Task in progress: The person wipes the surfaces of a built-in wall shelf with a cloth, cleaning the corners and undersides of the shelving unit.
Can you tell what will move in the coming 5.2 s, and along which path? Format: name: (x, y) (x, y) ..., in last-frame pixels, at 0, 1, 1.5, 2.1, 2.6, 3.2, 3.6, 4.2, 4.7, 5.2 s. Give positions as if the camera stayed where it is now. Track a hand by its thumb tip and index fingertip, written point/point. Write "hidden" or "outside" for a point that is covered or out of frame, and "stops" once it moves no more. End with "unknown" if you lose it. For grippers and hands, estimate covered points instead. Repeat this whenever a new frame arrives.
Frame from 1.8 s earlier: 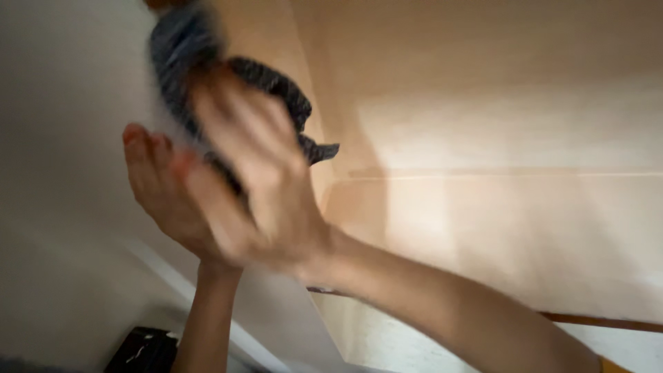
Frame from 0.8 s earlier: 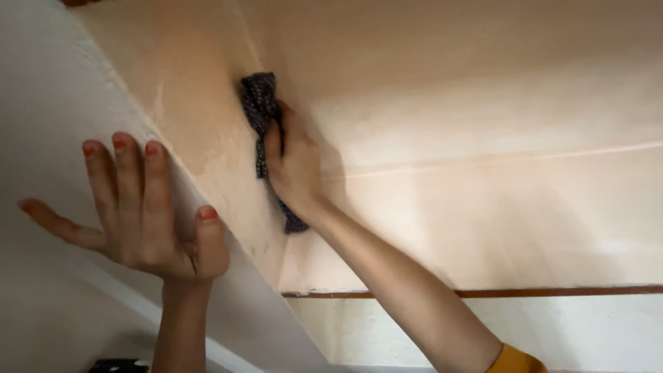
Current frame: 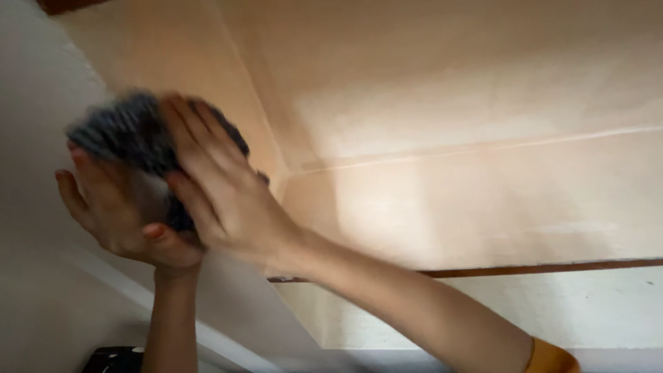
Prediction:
dark blue patterned cloth: (155, 140) (265, 155) (282, 221) (274, 178) (314, 245) (264, 127) (293, 185) (282, 266) (182, 98) (218, 74)
left hand: (149, 219)/(104, 141) (168, 206)/(142, 135) (159, 197)/(128, 138) (167, 192)/(144, 139) (168, 195)/(144, 139) (176, 199)/(150, 144) (175, 194)/(144, 138) (159, 191)/(133, 138) (161, 204)/(151, 136) (171, 209)/(160, 133)
right hand: (176, 176)/(174, 115) (266, 156)/(276, 111) (279, 227)/(288, 214) (303, 176)/(280, 129) (287, 204)/(325, 200) (296, 146)/(286, 96) (307, 193)/(303, 176) (300, 272)/(289, 250) (188, 136)/(188, 57) (250, 78)/(207, 27)

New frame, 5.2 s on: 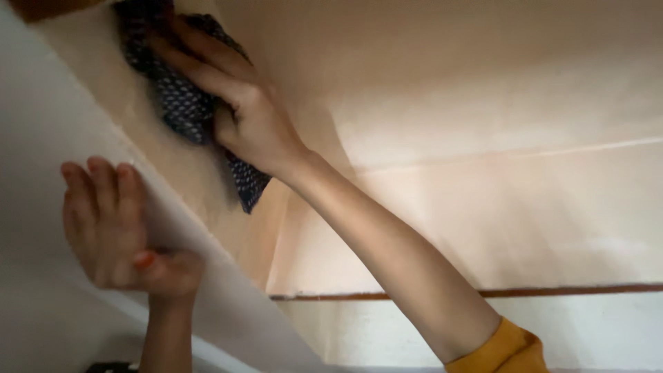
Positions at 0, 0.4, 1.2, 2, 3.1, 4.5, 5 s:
dark blue patterned cloth: (192, 93) (270, 67) (279, 76) (311, 159) (318, 200) (347, 269) (524, 252)
left hand: (134, 244)/(126, 161) (147, 246)/(140, 168) (162, 249)/(146, 177) (188, 250)/(142, 181) (158, 236)/(121, 180) (169, 197)/(85, 158) (329, 226)/(290, 188)
right hand: (229, 94)/(173, 47) (268, 62)/outside (270, 60)/(251, 16) (293, 156)/(275, 128) (273, 248)/(287, 195) (328, 314)/(301, 290) (482, 303)/(480, 263)

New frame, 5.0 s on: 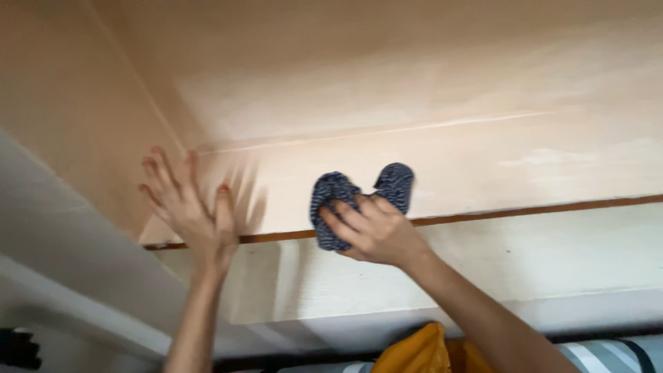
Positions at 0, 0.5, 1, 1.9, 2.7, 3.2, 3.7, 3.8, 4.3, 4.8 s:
dark blue patterned cloth: (357, 203) (550, 181) (451, 197) (392, 185) (359, 194) (441, 169) outside (619, 189) (278, 215) (191, 238)
left hand: (218, 186)/(178, 152) (297, 189)/(286, 174) (308, 183)/(303, 182) (291, 181)/(283, 183) (300, 181)/(293, 183) (309, 182)/(299, 173) (310, 183)/(302, 177) (308, 185)/(300, 176) (115, 272)/(127, 236) (143, 257)/(100, 217)
right hand: (332, 242)/(325, 210) (498, 209)/(513, 183) (398, 209)/(415, 191) (365, 228)/(364, 164) (345, 204)/(339, 193) (437, 170)/(423, 157) (654, 169)/(658, 161) (605, 186)/(610, 177) (265, 238)/(258, 219) (191, 275)/(183, 260)

